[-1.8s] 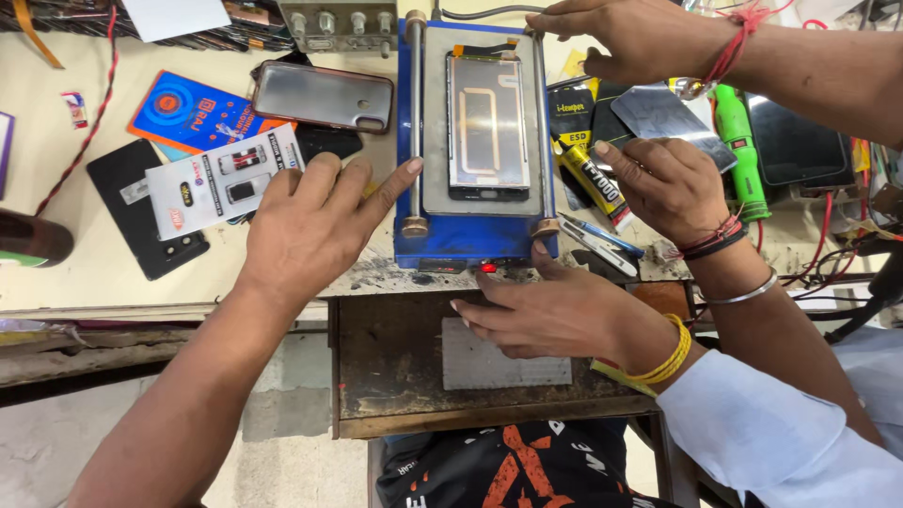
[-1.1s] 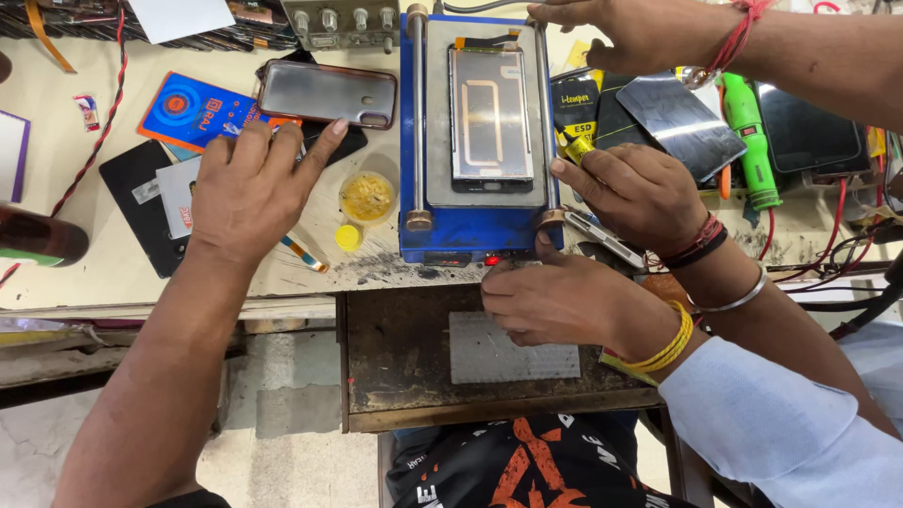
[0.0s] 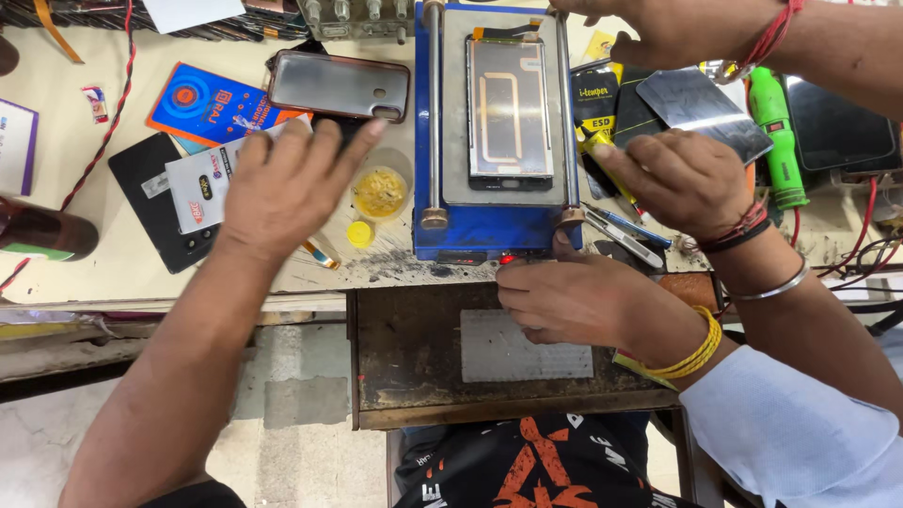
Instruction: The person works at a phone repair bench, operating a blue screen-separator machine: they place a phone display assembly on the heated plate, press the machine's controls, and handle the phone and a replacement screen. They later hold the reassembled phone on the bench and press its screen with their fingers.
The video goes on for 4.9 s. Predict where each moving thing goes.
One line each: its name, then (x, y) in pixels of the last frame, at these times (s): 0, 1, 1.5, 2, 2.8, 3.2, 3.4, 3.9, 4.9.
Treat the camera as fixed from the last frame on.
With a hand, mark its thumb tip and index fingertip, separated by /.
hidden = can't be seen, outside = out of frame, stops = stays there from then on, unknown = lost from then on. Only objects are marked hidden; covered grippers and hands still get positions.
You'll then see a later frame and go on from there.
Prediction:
left hand: (324, 154)/(375, 114) (360, 133)/(409, 93) (406, 157)/(461, 130) (418, 142)/(458, 107) (391, 149)/(444, 122) (353, 118)/(389, 74) (395, 147)/(433, 117) (342, 101)/(379, 55) (351, 472)/(356, 448)
right hand: (525, 310)/(525, 292) (581, 260)/(523, 287) (566, 306)/(547, 278) (554, 308)/(547, 296) (547, 320)/(508, 315) (515, 319)/(475, 288) (504, 319)/(463, 283) (520, 301)/(480, 317) (534, 378)/(499, 381)

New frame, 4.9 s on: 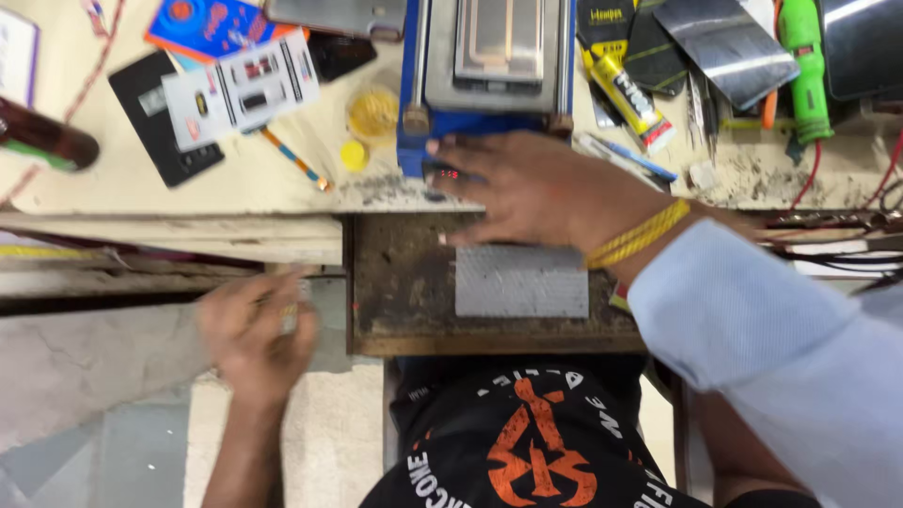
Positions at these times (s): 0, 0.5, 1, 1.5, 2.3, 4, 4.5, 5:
gold-framed phone display assembly: (501, 31) (501, 31) (501, 31) (501, 31) (526, 11) hidden hidden hidden
left hand: (299, 302)/(299, 270) (407, 333)/(418, 306) (399, 303)/(401, 269) (398, 306)/(400, 273) (391, 291)/(391, 258) (384, 290)/(382, 258) (383, 290)/(382, 257) (387, 303)/(388, 275)
right hand: (481, 222)/(447, 227) (494, 267)/(446, 280) (516, 194)/(541, 164) (529, 213)/(537, 185) (492, 101)/(469, 72) unknown

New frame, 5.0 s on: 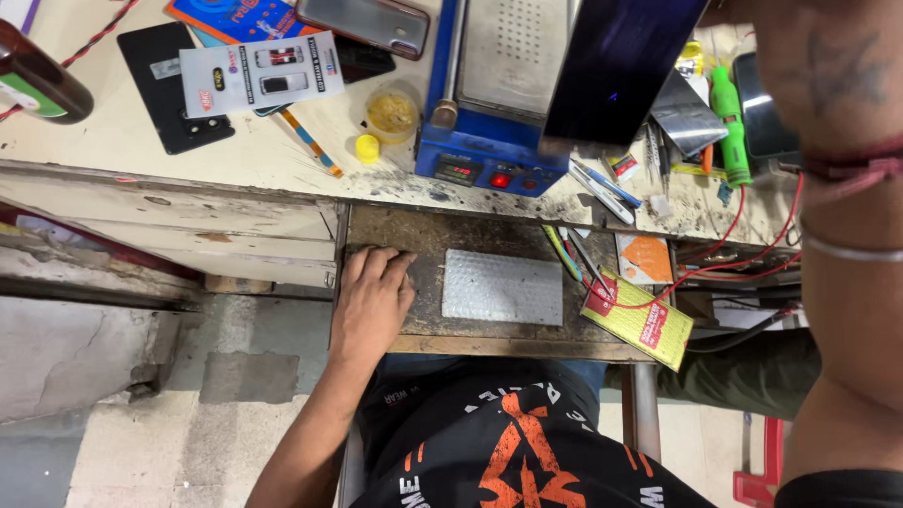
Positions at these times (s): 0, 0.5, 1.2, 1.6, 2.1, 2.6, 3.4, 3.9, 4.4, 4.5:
gold-framed phone display assembly: hidden (563, 319) (511, 328) stops
small wire spool with yellow label: hidden hidden hidden (400, 307) (345, 313) (392, 320) (466, 332) (506, 373) (479, 358) (485, 349)
rectangular bubble wrap sleeve: (502, 288) (502, 288) (502, 288) (502, 288) (502, 288) (502, 288) (502, 288) (502, 288) (502, 288) (502, 313)
left hand: (406, 282)/(410, 254) (419, 320)/(424, 295) (428, 305)/(436, 283) (413, 299)/(420, 279) (361, 295)/(367, 282) (504, 377)/(518, 369) (481, 331)/(494, 308) (522, 382)/(540, 351) (489, 357)/(492, 311) (496, 351)/(497, 301)

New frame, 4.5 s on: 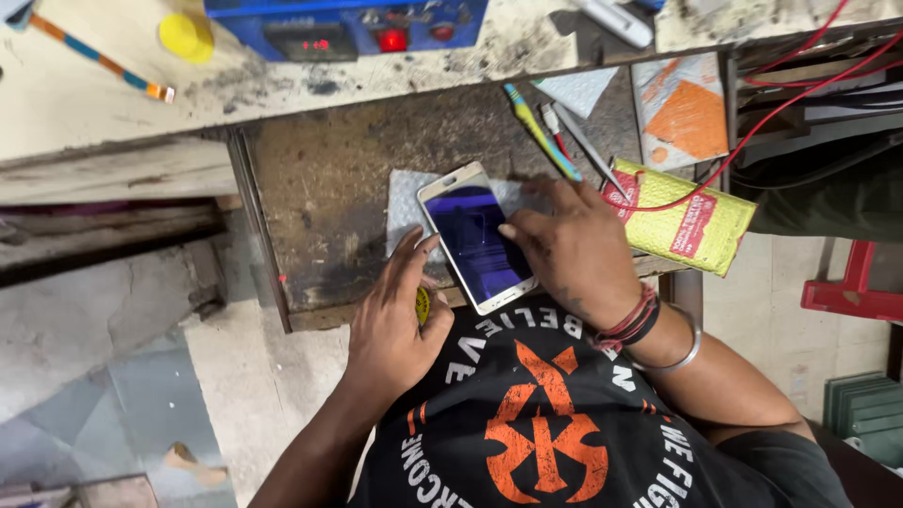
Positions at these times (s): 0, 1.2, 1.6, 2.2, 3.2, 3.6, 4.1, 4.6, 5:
gold-framed phone display assembly: (478, 236) (464, 227) (473, 227) (479, 204) stops
small wire spool with yellow label: (420, 305) (402, 266) (413, 252) (407, 237) (400, 239) (473, 293) (427, 280) (430, 245) (410, 187)
rectangular bubble wrap sleeve: (470, 220) (414, 192) (427, 175) (441, 158) (469, 161) stops
left hand: (438, 302)/(430, 237) (418, 256)/(391, 195) (432, 242)/(413, 185) (424, 229)/(383, 169) (424, 244)/(408, 175) (501, 298)/(504, 262) (441, 297)/(426, 256) (428, 243)/(445, 220) (507, 260)/(494, 253)
right hand: (507, 236)/(515, 225) (483, 205)/(488, 195) (499, 203)/(500, 206) (500, 162)/(497, 160) (537, 163)/(524, 188) (644, 186)/(625, 220) (623, 198)/(593, 207) (673, 209)/(653, 246) (592, 199)/(588, 159)

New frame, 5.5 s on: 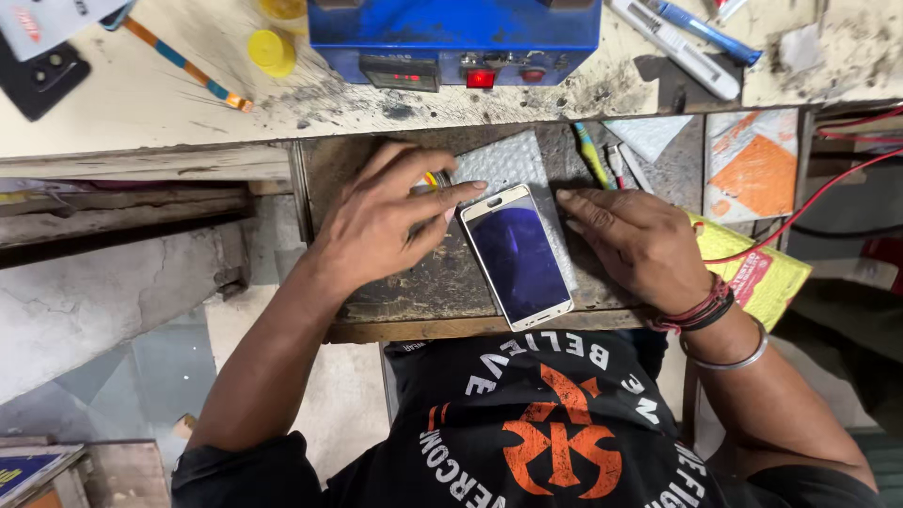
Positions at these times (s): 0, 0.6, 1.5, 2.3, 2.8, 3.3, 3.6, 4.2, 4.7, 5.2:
gold-framed phone display assembly: (516, 257) (516, 257) (516, 257) (516, 257) (514, 247) (512, 240) (516, 226) stops
small wire spool with yellow label: (435, 181) (437, 166) (441, 156) (439, 160) (446, 165) (446, 168) (443, 157) (444, 153) (444, 151) (438, 163)
left hand: (447, 216)/(480, 189) (445, 195)/(479, 161) (449, 194)/(486, 154) (453, 205)/(488, 160) (455, 196)/(485, 166) (456, 212)/(488, 170) (448, 188)/(492, 158) (447, 186)/(493, 145) (452, 187)/(497, 148) (453, 219)/(488, 169)
right hand: (576, 230)/(563, 195) (563, 218)/(556, 180) (562, 217)/(558, 176) (555, 249)/(553, 188) (556, 252)/(558, 201) (561, 240)/(564, 203) (577, 208)/(568, 182) (582, 196)/(568, 170) (582, 197)/(570, 173) (572, 224)/(568, 194)

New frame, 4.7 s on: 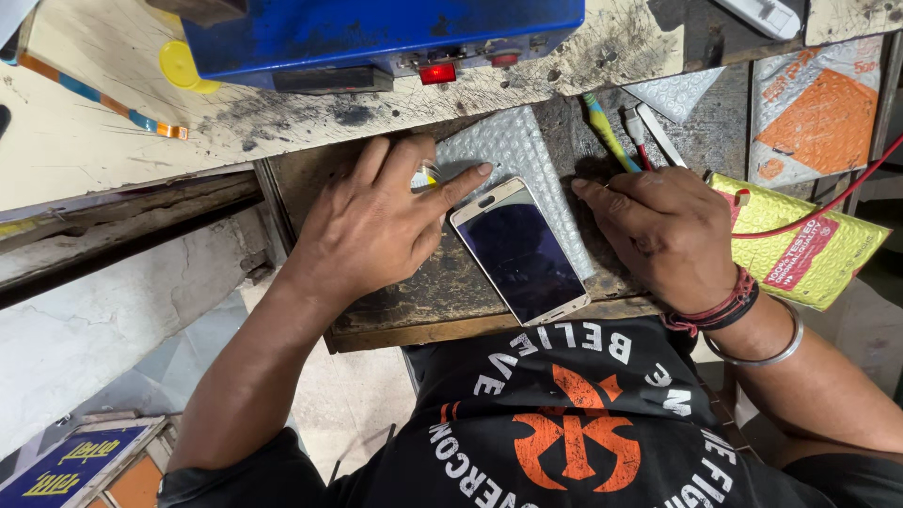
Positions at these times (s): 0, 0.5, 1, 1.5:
small wire spool with yellow label: (425, 176) (421, 188) (423, 196) (421, 202)
left hand: (440, 213)/(487, 167) (446, 248)/(479, 191) (459, 263)/(485, 201) (457, 259)/(475, 205)
right hand: (596, 210)/(579, 186) (584, 244)/(578, 213) (582, 269)/(574, 226) (578, 288)/(563, 229)

